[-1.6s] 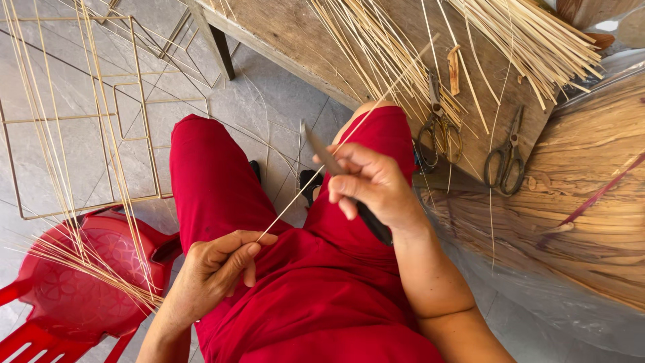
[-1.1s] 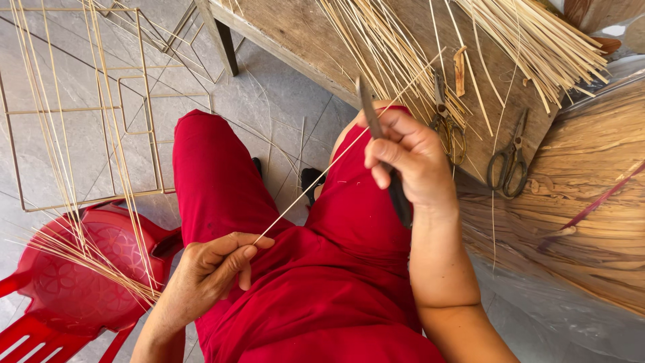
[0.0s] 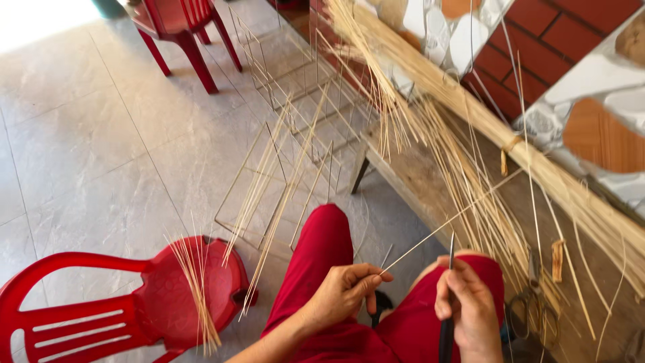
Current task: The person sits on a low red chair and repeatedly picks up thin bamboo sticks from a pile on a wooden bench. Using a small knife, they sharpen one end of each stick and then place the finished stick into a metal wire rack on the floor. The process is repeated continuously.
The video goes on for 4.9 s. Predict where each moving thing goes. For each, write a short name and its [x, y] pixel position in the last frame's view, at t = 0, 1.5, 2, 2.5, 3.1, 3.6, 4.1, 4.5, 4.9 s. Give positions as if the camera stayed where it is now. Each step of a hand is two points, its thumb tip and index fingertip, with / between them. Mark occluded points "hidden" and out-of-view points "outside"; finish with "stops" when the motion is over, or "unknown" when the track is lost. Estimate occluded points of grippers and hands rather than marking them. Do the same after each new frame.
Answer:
small knife with black handle: [448, 300] [430, 343] [422, 349] [442, 349] [468, 337] [476, 274] [408, 308] [377, 336] [409, 296]
thin bamboo strip: [413, 247] [431, 302] [461, 300] [457, 309] [442, 315] [385, 289] [372, 232] [346, 228] [374, 253]
left hand: [378, 276]/[390, 279] [402, 318]/[407, 315] [399, 332]/[404, 328] [391, 343]/[401, 337] [362, 345]/[372, 340] [307, 329]/[318, 324] [344, 269]/[355, 264] [313, 201]/[315, 187] [342, 259]/[347, 250]
right hand: [452, 275]/[438, 262] [422, 317]/[414, 297] [414, 335]/[408, 317] [436, 333]/[425, 323] [464, 317]/[450, 310] [477, 243]/[467, 240] [410, 290]/[398, 267] [375, 322]/[352, 291] [412, 279]/[403, 244]

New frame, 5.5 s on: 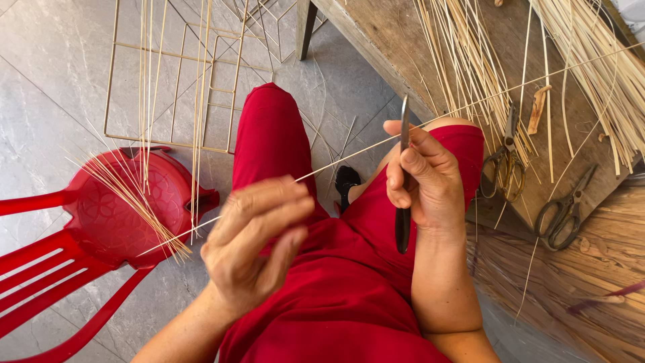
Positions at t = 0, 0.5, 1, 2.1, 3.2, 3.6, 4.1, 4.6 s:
small knife with black handle: [404, 173] [379, 185] [355, 207] [389, 171] [417, 133] [368, 157] [361, 155] [390, 140]
thin bamboo strip: [388, 140] [376, 147] [356, 161] [325, 191] [208, 196] [161, 40] hidden hidden
left hand: [306, 215]/[307, 200] [325, 196]/[331, 189] [317, 187]/[329, 197] [289, 212]/[301, 221] [182, 234]/[196, 237] [177, 57]/[180, 64] [197, 44]/[191, 43] [330, 68]/[333, 62]
right hand: [408, 152]/[390, 128] [379, 164]/[362, 139] [345, 195]/[332, 176] [384, 150]/[369, 141] [410, 94]/[404, 80] [347, 131]/[341, 116] [336, 133]/[336, 120] [384, 90]/[379, 87]

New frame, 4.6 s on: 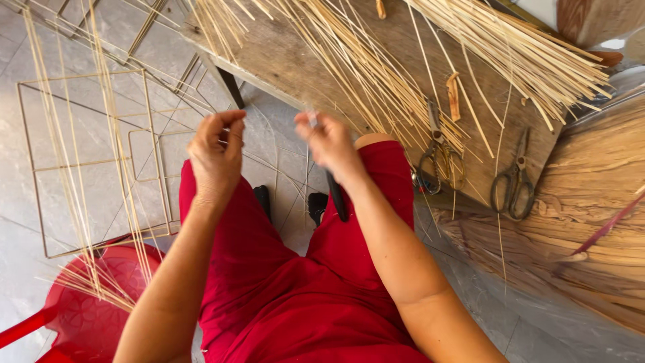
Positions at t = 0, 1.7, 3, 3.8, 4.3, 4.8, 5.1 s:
small knife with black handle: [326, 166] hidden [403, 256] [369, 233] [374, 256] [381, 244] [370, 255]
thin bamboo strip: hidden hidden [322, 189] outside [282, 227] [355, 214] [355, 223]
left hand: [240, 124]/[242, 118] [286, 138]/[293, 134] [184, 46]/[209, 36] outside [244, 284]/[265, 260] [327, 250]/[331, 246] [331, 253]/[333, 255]

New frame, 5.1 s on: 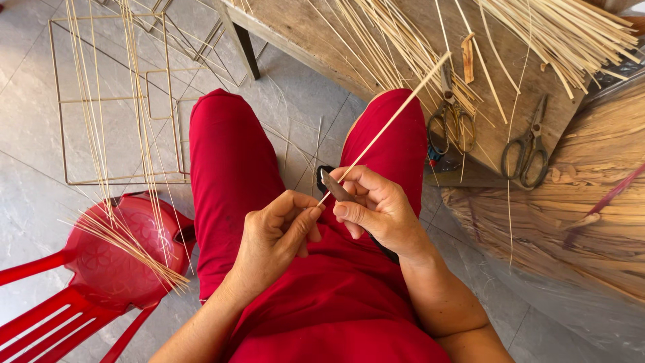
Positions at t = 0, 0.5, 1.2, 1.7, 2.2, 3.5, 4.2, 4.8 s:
small knife with black handle: [357, 214] [354, 207] [358, 186] [372, 156] [395, 151] [390, 146] [326, 188] [357, 150]
thin bamboo strip: [343, 177] [330, 194] [300, 208] [288, 208] [283, 204] [269, 199] [272, 182] [274, 183]
left hand: [314, 209]/[316, 213] [310, 224]/[311, 229] [277, 243]/[280, 246] [254, 254]/[259, 256] [247, 254]/[252, 255] [238, 252]/[242, 252] [256, 213]/[262, 214] [246, 223]/[259, 227]
right hand: [337, 207]/[330, 179] [336, 202]/[331, 184] [339, 172]/[333, 153] [354, 128]/[347, 118] [379, 117]/[367, 92] [380, 97]/[369, 66] [306, 156]/[291, 125] [339, 104]/[323, 91]

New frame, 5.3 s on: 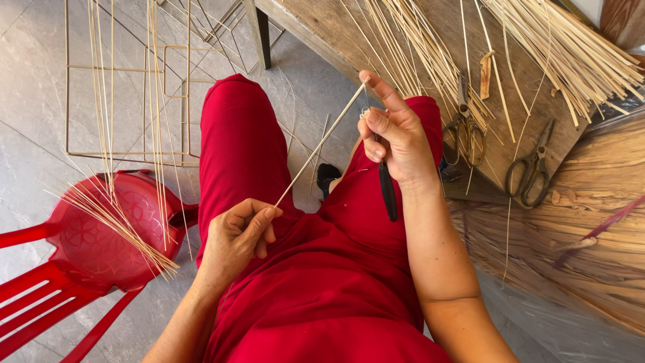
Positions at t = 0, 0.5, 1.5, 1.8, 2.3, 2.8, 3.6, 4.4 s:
small knife with black handle: [380, 153] [379, 165] [329, 198] [336, 180] [341, 169] [375, 150] [325, 192] [328, 193]
thin bamboo strip: [302, 168] [279, 177] [308, 160] [307, 163] [315, 143] [340, 130] [316, 130] [322, 130]
left hand: [269, 210]/[278, 215] [263, 201]/[273, 205] [285, 197]/[283, 193] [283, 203]/[280, 200] [282, 207]/[278, 206] [280, 213]/[278, 211] [280, 205]/[279, 204] [283, 203]/[284, 200]
right hand: [371, 113]/[364, 76] [372, 120]/[361, 89] [307, 192]/[298, 167] [316, 171]/[306, 152] [319, 156]/[312, 137] [359, 118]/[349, 103] [307, 181]/[296, 161] [311, 178]/[299, 162]

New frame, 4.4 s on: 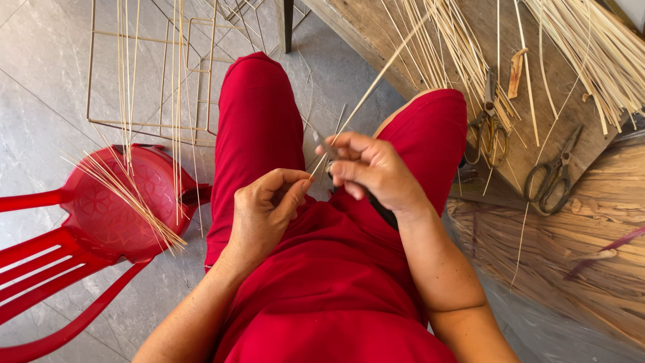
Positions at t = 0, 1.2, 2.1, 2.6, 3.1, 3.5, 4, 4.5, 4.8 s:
small knife with black handle: [353, 178] [351, 183] [358, 181] [341, 196] [365, 169] [355, 175] [343, 164] [344, 148] [343, 144]
thin bamboo strip: [353, 114] [360, 109] [367, 99] [372, 95] [366, 107] [355, 111] [187, 65] [108, 32] [111, 54]
left hand: [307, 185]/[308, 182] [304, 185]/[299, 187] [308, 182]/[304, 186] [309, 181]/[306, 184] [305, 192]/[307, 193] [281, 178]/[282, 163] [177, 145]/[179, 135] [141, 167]/[142, 161] [140, 195]/[142, 193]
right hand: [338, 162]/[326, 145] [335, 168]/[324, 148] [342, 163]/[329, 144] [323, 184]/[312, 162] [348, 150]/[341, 130] [338, 164]/[329, 142] [320, 147]/[308, 123] [321, 121]/[310, 110] [321, 117]/[309, 108]

